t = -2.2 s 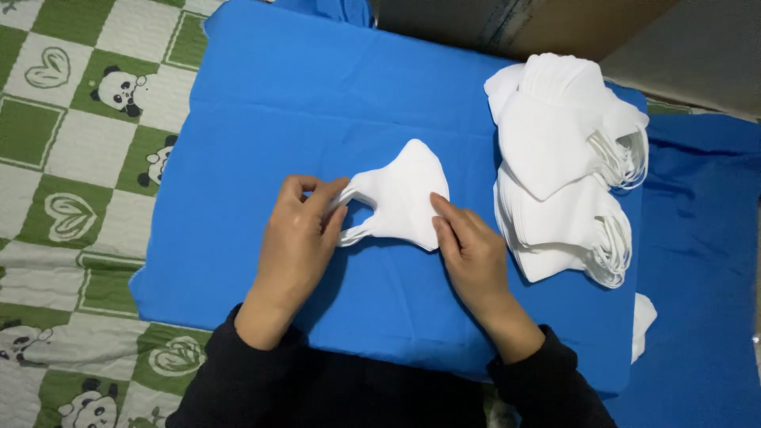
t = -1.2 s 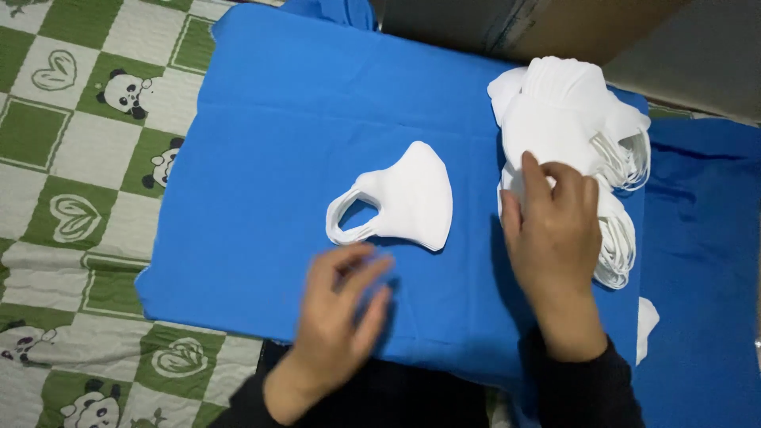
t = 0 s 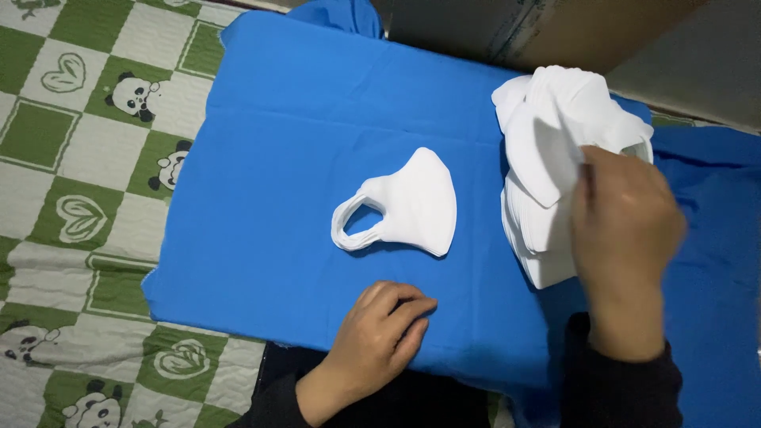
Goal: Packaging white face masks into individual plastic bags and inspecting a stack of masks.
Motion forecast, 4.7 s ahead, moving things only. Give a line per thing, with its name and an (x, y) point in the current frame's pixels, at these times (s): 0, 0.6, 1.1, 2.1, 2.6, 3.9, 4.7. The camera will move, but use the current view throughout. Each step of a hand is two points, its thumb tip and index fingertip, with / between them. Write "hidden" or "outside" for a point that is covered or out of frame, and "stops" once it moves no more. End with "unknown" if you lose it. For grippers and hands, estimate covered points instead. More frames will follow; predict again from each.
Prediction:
white face mask: (559, 145) (444, 205) (421, 200) (415, 203) (416, 202) (416, 202) hidden
white face mask: hidden (555, 151) (555, 151) (555, 151) (555, 151) (569, 197) (432, 202)
left hand: (424, 323)/(434, 306) (381, 237)/(373, 181) (354, 207)/(360, 182) (345, 218)/(354, 193) (373, 266)/(365, 227) (414, 316)/(414, 272) (354, 215)/(361, 185)
right hand: (592, 167)/(591, 149) (478, 255)/(508, 176) (451, 234)/(459, 191) (443, 230)/(441, 202) (516, 212)/(527, 179) (624, 246)/(628, 241) (466, 231)/(483, 183)

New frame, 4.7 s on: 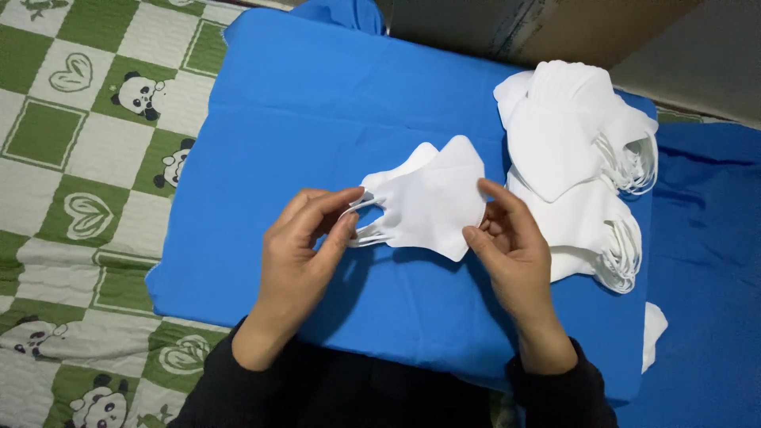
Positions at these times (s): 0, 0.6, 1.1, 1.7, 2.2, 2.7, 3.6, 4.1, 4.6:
white face mask: (433, 202) (426, 202) (417, 200) (415, 201) (415, 201) (415, 201) (415, 201) hidden hidden
white face mask: (556, 147) (556, 147) (556, 147) (556, 147) (556, 147) (551, 139) (506, 211) (436, 195) (424, 198)
left hand: (354, 216)/(361, 186) (354, 205)/(359, 181) (359, 217)/(359, 187) (362, 222)/(347, 176) (431, 332)/(441, 317) (431, 331)/(440, 316) (389, 296)/(380, 254) (364, 214)/(362, 185) (352, 199)/(358, 176)
right hand: (467, 231)/(485, 183) (464, 218)/(463, 196) (457, 213)/(447, 195) (467, 218)/(462, 190) (523, 184)/(542, 151) (538, 173)/(548, 149) (560, 241)/(557, 229) (473, 218)/(492, 168) (455, 218)/(459, 186)

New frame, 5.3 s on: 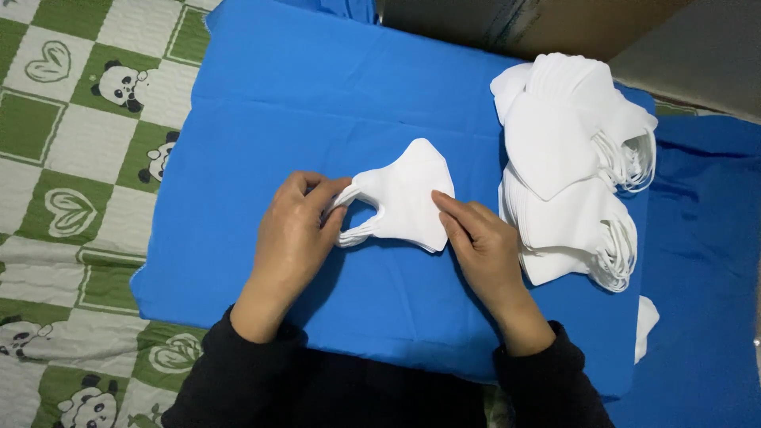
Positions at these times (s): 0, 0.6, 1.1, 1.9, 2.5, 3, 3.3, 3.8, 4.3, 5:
white face mask: (551, 145) (551, 145) (551, 145) (561, 143) (435, 214) (413, 194) stops
left hand: (337, 212)/(347, 185) (372, 271)/(364, 230) (413, 317)/(420, 291) (413, 318)/(420, 295) (372, 255)/(370, 226) (350, 198)/(351, 174) (344, 203)/(349, 180) (348, 216)/(348, 183) (348, 212)/(337, 167) (419, 303)/(425, 276)
right hand: (445, 214)/(434, 193) (503, 196)/(512, 163) (524, 176)/(537, 142) (603, 152)/(604, 140) (480, 238)/(481, 210) (449, 211)/(456, 178) (448, 212)/(450, 184) (445, 212)/(438, 190) (443, 213)/(437, 190) (524, 181)/(535, 140)

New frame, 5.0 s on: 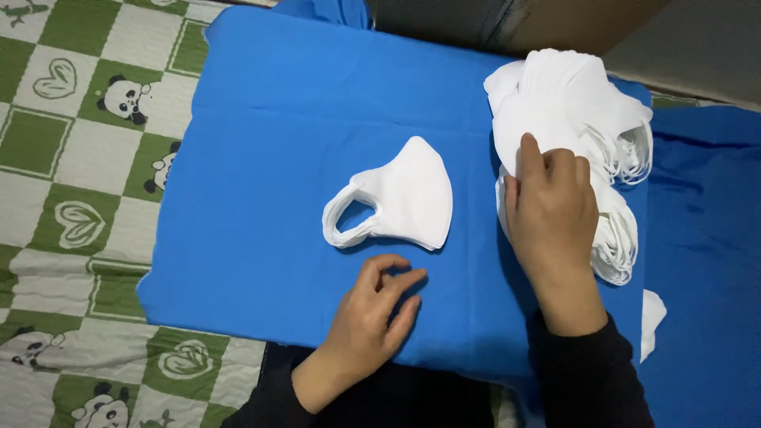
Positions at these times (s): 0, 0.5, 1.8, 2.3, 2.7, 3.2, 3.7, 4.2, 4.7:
white face mask: (541, 128) (548, 127) (413, 179) (407, 193) stops
white face mask: hidden hidden (535, 145) (535, 145) (535, 145) (535, 145) (532, 129) (546, 155) (416, 221)
left hand: (416, 300)/(421, 273) (414, 301)/(420, 275) (345, 186)/(347, 155) (349, 206)/(348, 172) (341, 211)/(351, 178) (346, 212)/(339, 168) (417, 318)/(429, 301) (417, 311)/(427, 294) (368, 265)/(368, 194)
right hand: (515, 176)/(524, 136) (536, 168)/(537, 140) (451, 209)/(455, 171) (442, 217)/(439, 185) (437, 220)/(432, 188) (439, 217)/(433, 185) (504, 178)/(510, 153) (546, 147)/(549, 135) (481, 240)/(473, 225)

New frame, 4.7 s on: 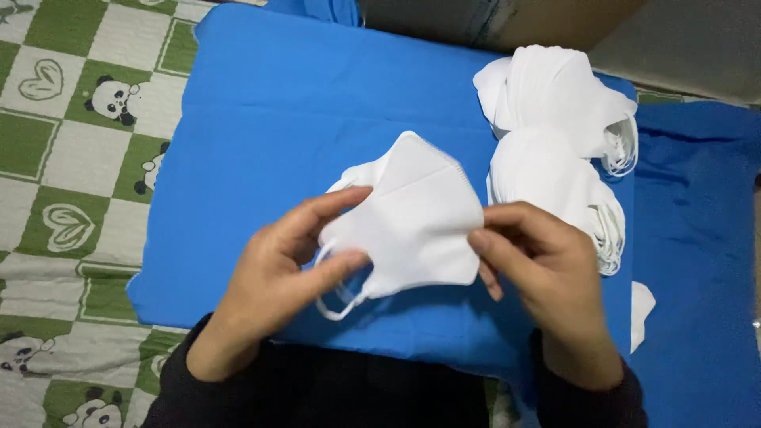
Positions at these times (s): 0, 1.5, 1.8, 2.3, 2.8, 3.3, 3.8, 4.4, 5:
stack of white face masks: (363, 176) (398, 195) (397, 199) (411, 244) (397, 279) (399, 289) (400, 290) (419, 249) (424, 242)
white face mask: (410, 220) (402, 189) (401, 193) hidden hidden hidden hidden (422, 245) (429, 239)
left hand: (362, 266)/(361, 194) (396, 186)/(369, 151) (395, 194)/(378, 168) (384, 256)/(403, 193) (393, 299)/(384, 253) (386, 306)/(396, 270) (391, 301)/(393, 274) (359, 278)/(359, 230) (375, 268)/(352, 228)
right hand: (476, 239)/(467, 223) (418, 208)/(446, 170) (417, 213)/(444, 172) (437, 270)/(444, 203) (409, 313)/(445, 242) (402, 324)/(425, 257) (407, 318)/(428, 241) (449, 260)/(464, 214) (512, 291)/(532, 242)

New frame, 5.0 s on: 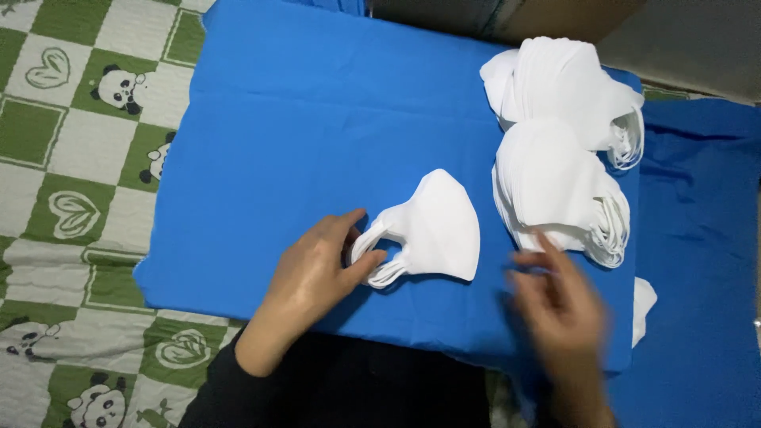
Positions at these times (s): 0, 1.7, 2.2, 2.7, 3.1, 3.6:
clear plastic bag: hidden (544, 424) (530, 389) (503, 320) (451, 190) (319, 64)
left hand: (381, 256)/(357, 216) (339, 272)/(338, 247) (338, 274)/(338, 248) (418, 300)/(405, 181) (374, 205)/(380, 185) (331, 152)/(336, 138)
right hand: (518, 280)/(539, 231) (565, 426)/(568, 406) unknown

